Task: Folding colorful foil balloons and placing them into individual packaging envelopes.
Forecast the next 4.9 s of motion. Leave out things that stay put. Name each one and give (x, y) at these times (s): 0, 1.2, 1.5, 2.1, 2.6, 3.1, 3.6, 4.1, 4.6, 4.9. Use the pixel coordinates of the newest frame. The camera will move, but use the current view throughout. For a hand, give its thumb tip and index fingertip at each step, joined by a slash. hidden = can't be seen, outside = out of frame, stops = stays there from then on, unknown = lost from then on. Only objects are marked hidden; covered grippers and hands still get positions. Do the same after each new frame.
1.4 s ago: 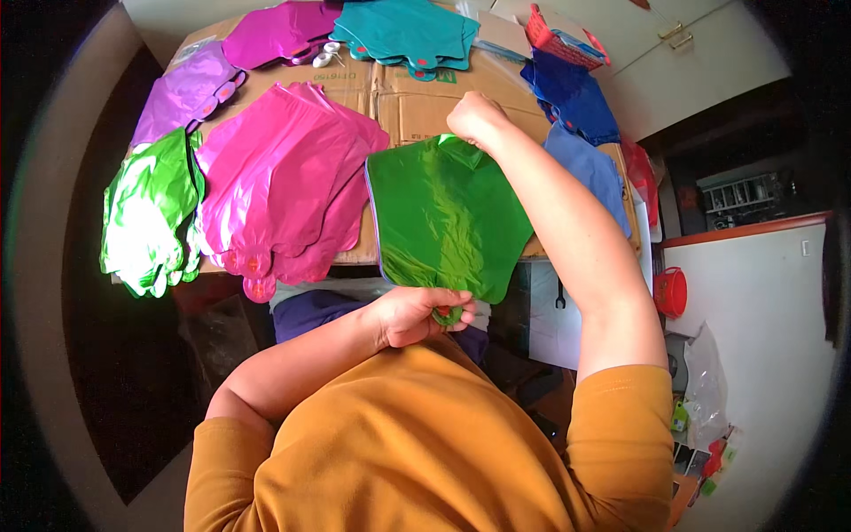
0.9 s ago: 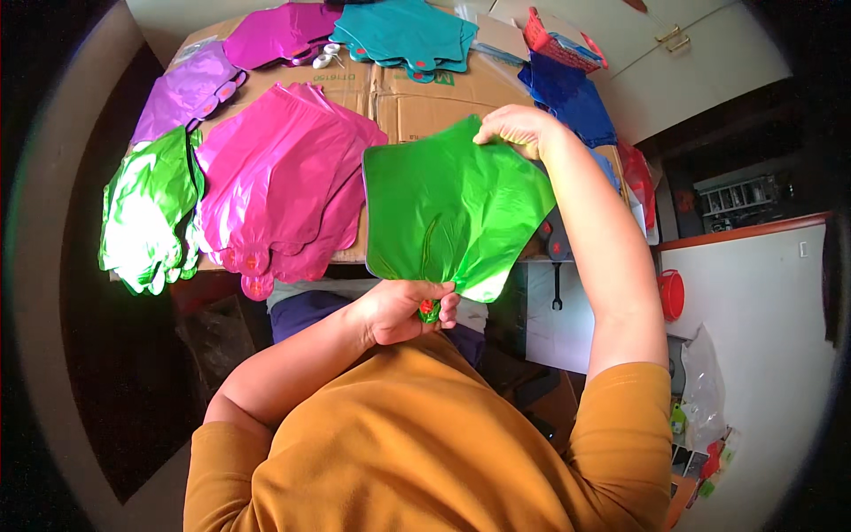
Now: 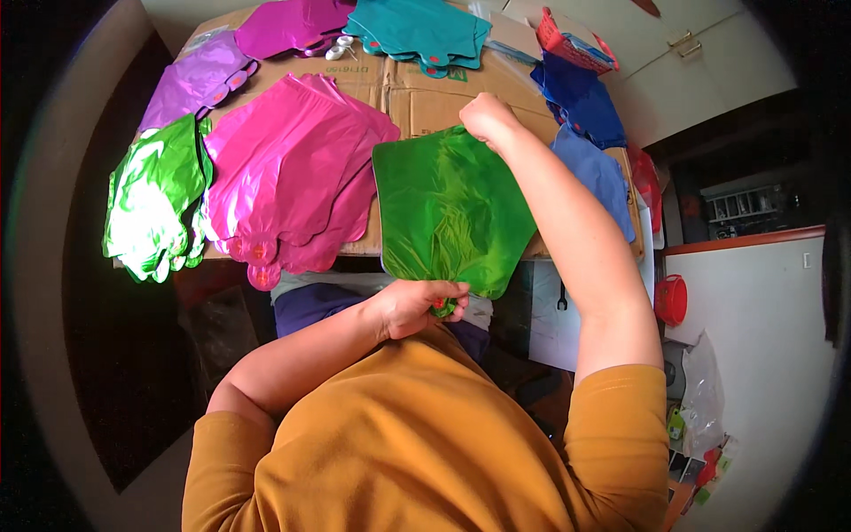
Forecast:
stack of green and pink foil balloons: (452, 213) (458, 209) (464, 205) (478, 209) (472, 201) (461, 204) stops
left hand: (464, 282)/(463, 296) (466, 270)/(471, 281) (465, 274)/(470, 281) (477, 288)/(475, 304) (472, 269)/(476, 278) (465, 267)/(466, 273) (461, 263)/(460, 269) (447, 281)/(461, 280) (418, 209)/(429, 191) (431, 222)/(449, 188)
right hand: (464, 122)/(469, 127) (471, 135)/(458, 128) (472, 131)/(459, 124) (485, 134)/(471, 128) (404, 164)/(388, 164) (468, 178)/(460, 176) (477, 188)/(465, 181) (475, 187)/(459, 182) stops

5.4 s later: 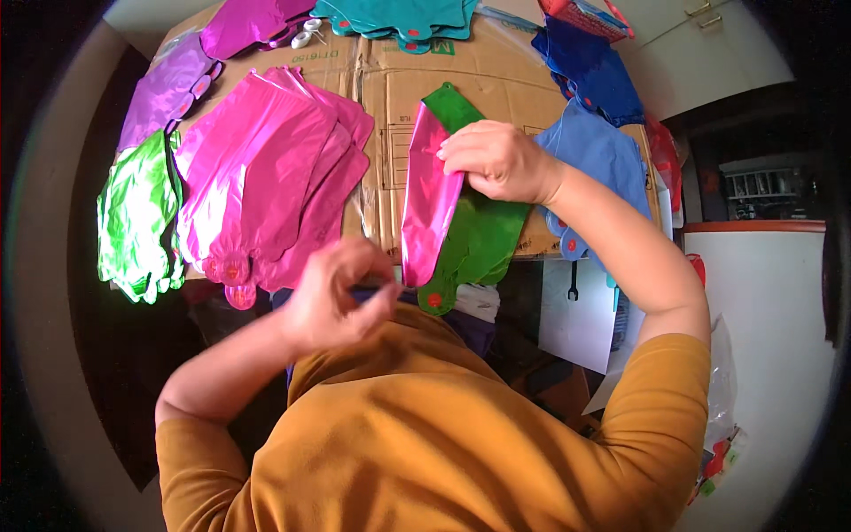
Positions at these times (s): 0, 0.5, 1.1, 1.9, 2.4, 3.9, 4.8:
stack of green and pink foil balloons: (455, 202) (453, 196) (458, 193) (457, 202) (451, 198) (462, 181) (440, 174)
left hand: (390, 292)/(392, 269) (455, 265)/(462, 260) (446, 272)/(449, 283) (402, 322)/(397, 310) (406, 209)/(424, 157) (426, 243)/(459, 142) (424, 238)/(427, 119)
right hand: (470, 170)/(452, 168) (461, 161)/(447, 157) (471, 161)/(456, 160) (465, 164)/(449, 162) (475, 178)/(459, 160) (506, 161)/(515, 158) (433, 215)/(430, 176)

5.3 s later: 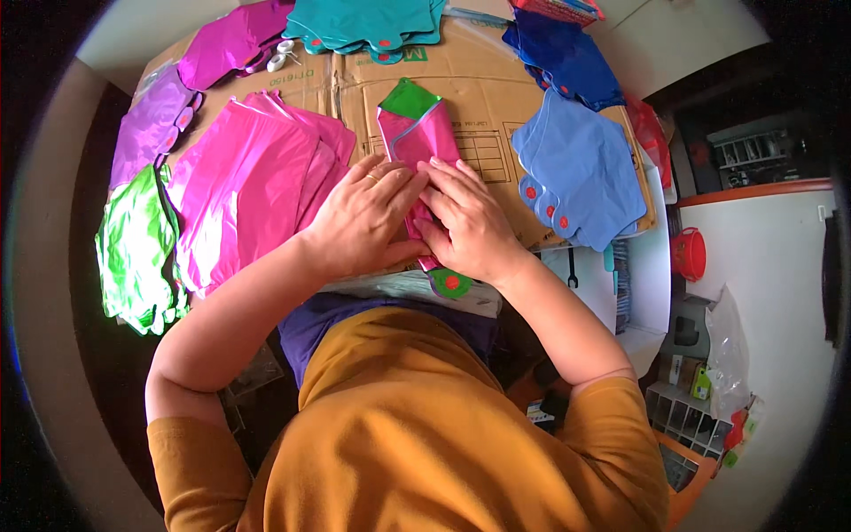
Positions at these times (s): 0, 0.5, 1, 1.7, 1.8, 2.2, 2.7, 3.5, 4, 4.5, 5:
stack of green and pink foil balloons: (425, 180) (426, 184) (428, 185) (428, 185) (429, 184) (428, 188) (432, 226) (426, 218) (424, 216) (425, 216) (428, 228)
left hand: (416, 253)/(425, 175) (411, 218)/(427, 154) (416, 227)/(425, 162) (413, 231)/(423, 165) (411, 230)/(423, 165) (410, 233)/(416, 170) (395, 275)/(424, 216) (393, 253)/(426, 213) (397, 259)/(430, 212) (389, 259)/(425, 213) (390, 264)/(411, 228)
right hand: (419, 220)/(417, 181) (447, 184)/(429, 177) (433, 157)/(424, 116) (453, 318)/(444, 246) (487, 310)/(466, 266) (467, 231)/(440, 178) (471, 252)/(447, 226) (460, 237)/(442, 190) (435, 243)/(422, 164) (465, 291)/(434, 218) (465, 255)/(445, 239)

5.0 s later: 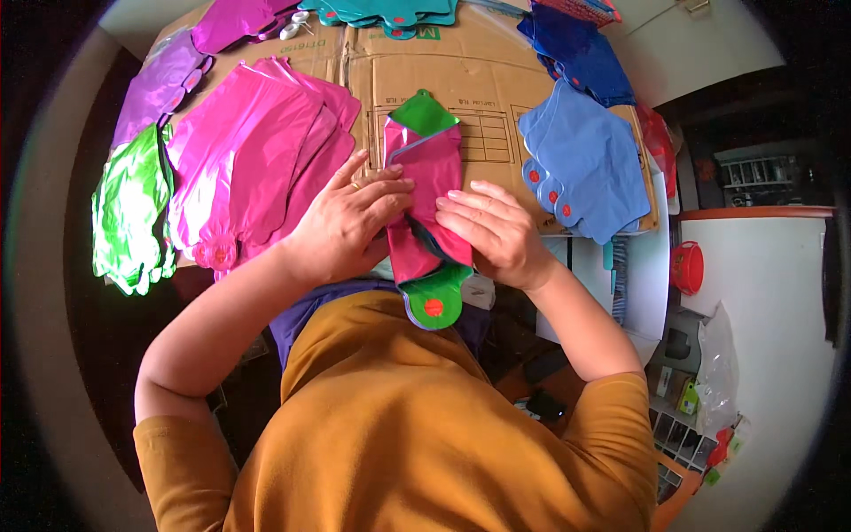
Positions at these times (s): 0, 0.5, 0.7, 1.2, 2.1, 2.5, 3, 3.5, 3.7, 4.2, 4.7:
stack of green and pink foil balloons: (427, 202) (425, 211) (425, 210) (423, 208) (421, 153) (423, 175) (418, 214) (419, 216) (418, 217) (421, 214) (422, 165)
left hand: (385, 236)/(410, 200) (388, 226)/(406, 207) (388, 228)/(404, 207) (388, 227)/(402, 205) (395, 202)/(383, 192) (385, 218)/(389, 188) (377, 231)/(400, 200) (381, 232)/(403, 207) (379, 228)/(399, 203) (381, 224)/(399, 207) (387, 206)/(378, 202)
right hand: (463, 233)/(443, 214) (465, 220)/(446, 202) (462, 216)/(448, 202) (463, 213)/(448, 196) (432, 207)/(439, 190) (445, 214)/(447, 198) (451, 224)/(437, 207) (451, 226)/(440, 212) (452, 224)/(440, 211) (457, 213)/(449, 204) (437, 210)/(455, 203)

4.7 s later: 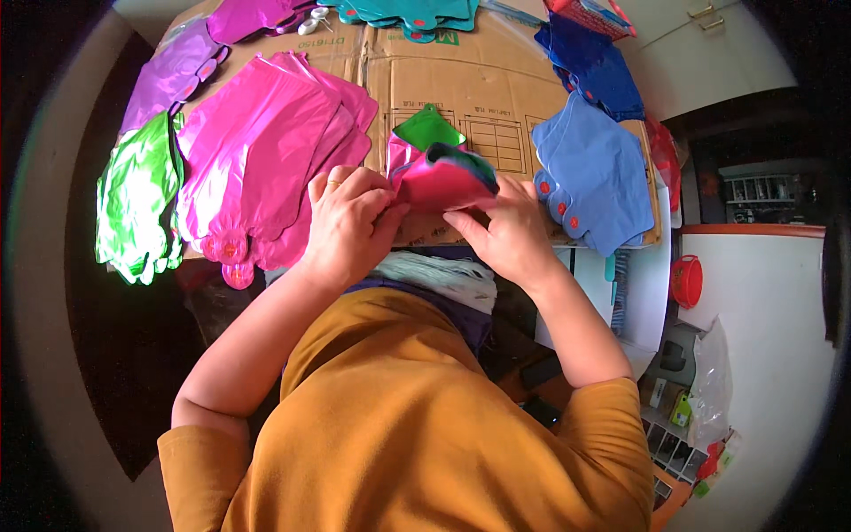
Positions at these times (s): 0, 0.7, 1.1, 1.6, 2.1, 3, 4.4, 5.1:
stack of green and pink foil balloons: (436, 170) (427, 153) (426, 155) (421, 156) (421, 153) (419, 154) stops
left hand: (399, 209)/(391, 204) (398, 196)/(386, 198) (391, 190)/(384, 171) (423, 205)/(444, 166) (430, 210)/(443, 165) (432, 216)/(446, 164) (383, 188)/(396, 147) (375, 219)/(405, 192)
right hand: (448, 216)/(466, 210) (446, 200)/(462, 209) (451, 194)/(461, 205) (452, 194)/(463, 204) (457, 195)/(482, 129) (442, 197)/(428, 137) (436, 193)/(423, 139) (451, 216)/(429, 197)

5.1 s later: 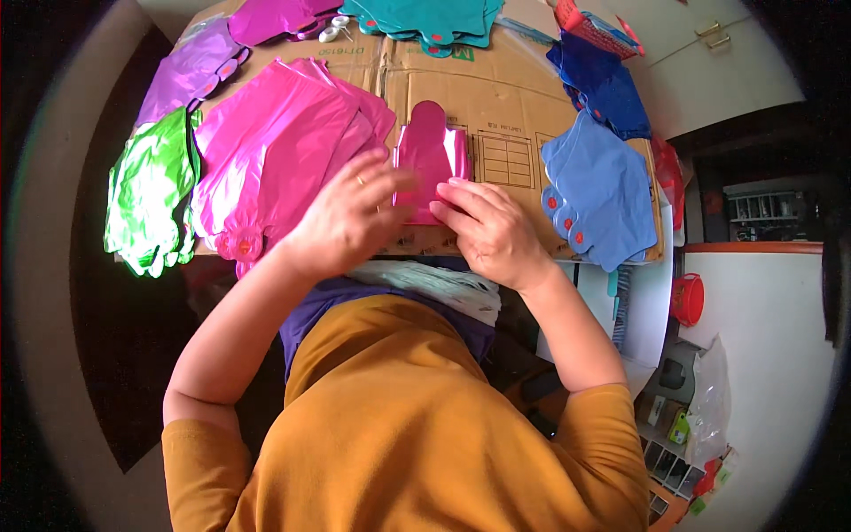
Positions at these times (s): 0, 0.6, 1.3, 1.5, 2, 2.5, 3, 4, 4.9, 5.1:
stack of green and pink foil balloons: (429, 169) (442, 238) (438, 248) (438, 248) (439, 230) (446, 206) (445, 187) (448, 233) (432, 191) (429, 199)
left hand: (388, 226)/(418, 201) (398, 275)/(421, 250) (401, 269)/(422, 249) (395, 259)/(415, 241) (393, 243)/(418, 215) (404, 219)/(405, 195) (403, 206)/(395, 162) (399, 240)/(427, 205) (401, 225)/(388, 206) (398, 226)/(392, 196)
right hand: (461, 227)/(440, 207) (458, 290)/(443, 273) (473, 262)/(460, 241) (472, 260)/(461, 239) (478, 249)/(472, 235) (464, 235)/(477, 231) (465, 216)/(481, 224) (480, 239)/(481, 235) (477, 232)/(479, 214) (464, 238)/(469, 220)

